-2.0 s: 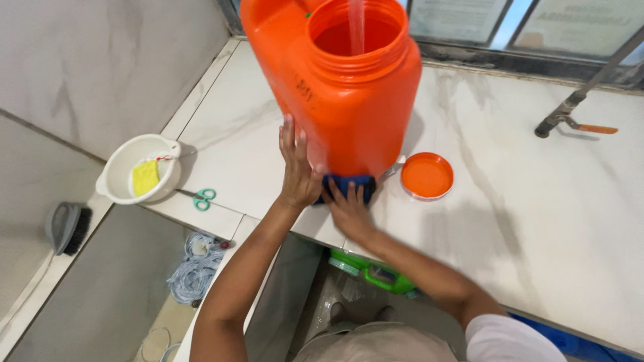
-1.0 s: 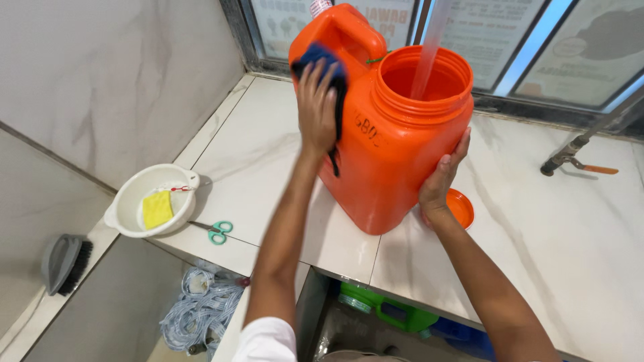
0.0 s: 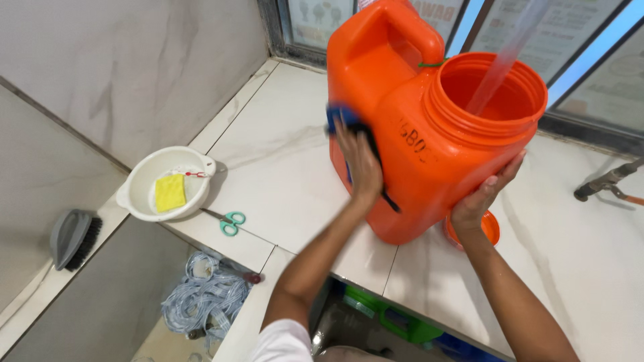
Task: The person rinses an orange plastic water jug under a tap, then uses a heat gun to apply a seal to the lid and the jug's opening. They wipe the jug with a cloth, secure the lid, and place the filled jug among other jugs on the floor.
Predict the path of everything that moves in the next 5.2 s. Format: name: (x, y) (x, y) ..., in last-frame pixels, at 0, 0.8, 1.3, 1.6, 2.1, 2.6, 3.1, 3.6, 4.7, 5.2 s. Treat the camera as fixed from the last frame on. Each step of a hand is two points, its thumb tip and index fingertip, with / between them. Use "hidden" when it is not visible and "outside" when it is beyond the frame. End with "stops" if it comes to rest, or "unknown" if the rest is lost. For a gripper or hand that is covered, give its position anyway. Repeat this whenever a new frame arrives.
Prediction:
blue cloth with black trim: (352, 139) (336, 174) (377, 211) (382, 245) (531, 330) (568, 278) (478, 177) (474, 196) (325, 259) (521, 298)
round orange lid with printed seal: (478, 230) (478, 230) (478, 230) (478, 230) (478, 230) (474, 232) (492, 249) (388, 259) (304, 290) (350, 243)
left hand: (365, 133)/(347, 111) (332, 160)/(331, 153) (391, 216)/(371, 192) (372, 236)/(363, 225) (488, 301)/(486, 305) (474, 262)/(452, 217) (473, 277)/(453, 225) (379, 284)/(356, 241) (303, 312)/(270, 265) (349, 264)/(306, 221)
right hand: (495, 178)/(521, 151) (497, 186)/(527, 158) (490, 185)/(515, 157) (396, 276)/(418, 235) (588, 313)/(582, 289) (531, 268)/(544, 251) (438, 178)/(440, 157) (427, 198)/(421, 180) (309, 263)/(305, 237) (493, 286)/(500, 262)

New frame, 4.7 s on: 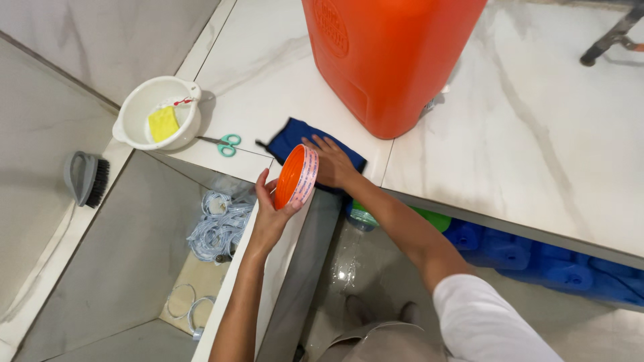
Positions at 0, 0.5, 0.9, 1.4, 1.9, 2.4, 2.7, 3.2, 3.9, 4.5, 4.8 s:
blue cloth with black trim: (314, 153) (511, 169) (499, 109) (490, 42) (494, 33) stops
round orange lid with printed seal: (296, 178) (332, 127) (332, 81) (322, 44) (316, 6) outside outside outside outside outside outside
left hand: (300, 202)/(266, 170) (336, 151)/(291, 120) (324, 107)/(278, 76) (296, 56)/(257, 41) (290, 16)/(260, 10) outside outside outside outside outside outside
right hand: (304, 168)/(297, 145) (486, 167)/(493, 143) (477, 101)/(489, 80) (451, 35)/(458, 13) outside (411, 8)/outside (412, 4)/outside (407, 10)/outside (433, 13)/outside (431, 23)/outside outside

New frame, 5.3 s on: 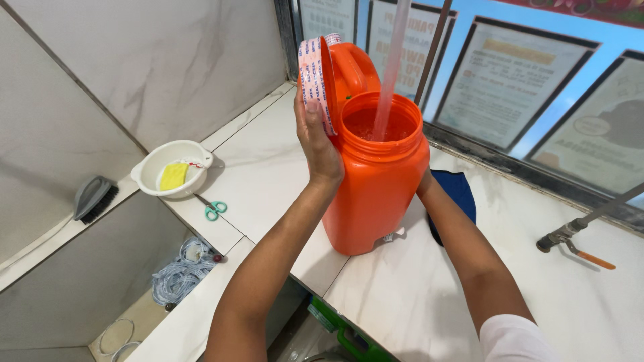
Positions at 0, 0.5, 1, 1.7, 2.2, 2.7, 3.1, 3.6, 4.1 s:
right hand: (403, 132)/(395, 115) (405, 129)/(393, 113) (403, 170)/(411, 143) (396, 169)/(406, 152) (410, 132)/(397, 117) (408, 127)/(397, 111) (397, 162)/(406, 139) (399, 185)/(413, 157) (395, 149)/(407, 124)

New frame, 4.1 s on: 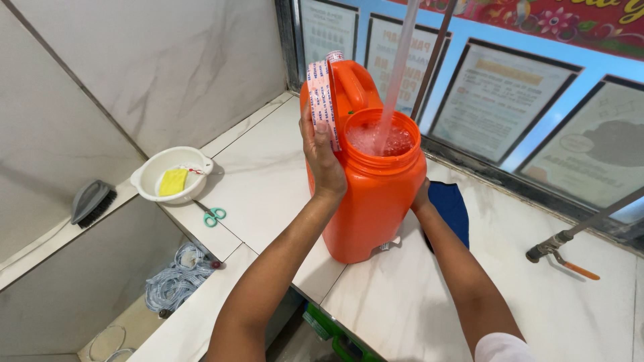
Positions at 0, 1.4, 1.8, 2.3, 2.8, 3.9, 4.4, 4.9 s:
large orange plastic water jug: (370, 166) (370, 166) (370, 166) (370, 166) (370, 166) (370, 166) (344, 175) (332, 178)
round orange lid with printed seal: (324, 106) (341, 101) (377, 137) (376, 141) (373, 137) (372, 145) (373, 145) (338, 144)
left hand: (318, 124)/(316, 99) (345, 131)/(326, 99) (388, 150)/(376, 125) (326, 107)/(317, 86) (341, 118)/(309, 95) (338, 134)/(352, 116) (344, 100)/(363, 83) (343, 105)/(337, 99)
right hand: (391, 163)/(402, 140) (417, 150)/(423, 140) (397, 121)/(370, 109) (426, 122)/(406, 112) (423, 103)/(404, 102) (401, 122)/(380, 112) (401, 230)/(391, 222) (392, 242)/(373, 229)

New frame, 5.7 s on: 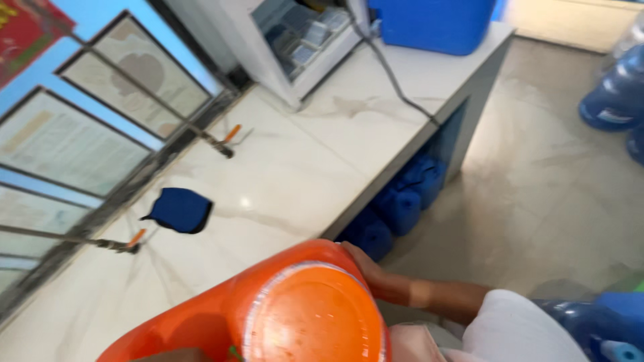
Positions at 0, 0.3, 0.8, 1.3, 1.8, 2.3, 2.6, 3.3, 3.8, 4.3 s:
large orange plastic water jug: (262, 317) (396, 302) (440, 298) (489, 206) (523, 142) (550, 26) outside outside hidden hidden
round orange lid with printed seal: (314, 320) (435, 308) (472, 279) (513, 164) (537, 97) outside outside outside hidden hidden
left hand: (220, 330)/(209, 316) (379, 297)/(371, 288) (431, 276)/(425, 273) (457, 201)/(453, 204) (507, 155)/(505, 160) (534, 51)/(534, 56) (541, 9)/(527, 17) outside outside outside
right hand: (341, 245)/(326, 256) (428, 251)/(419, 262) (480, 263)/(479, 260) (622, 274)/(625, 276) (616, 187)/(616, 187) outside outside outside outside outside

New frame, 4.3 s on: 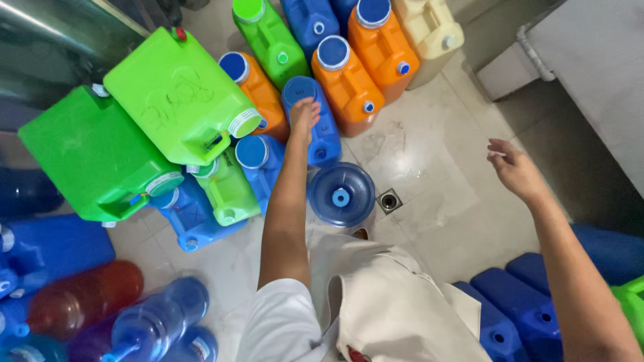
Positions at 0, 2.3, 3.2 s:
blue jug with navy lid: (311, 20) (311, 20) outside
left hand: (317, 91)/(321, 84) outside outside

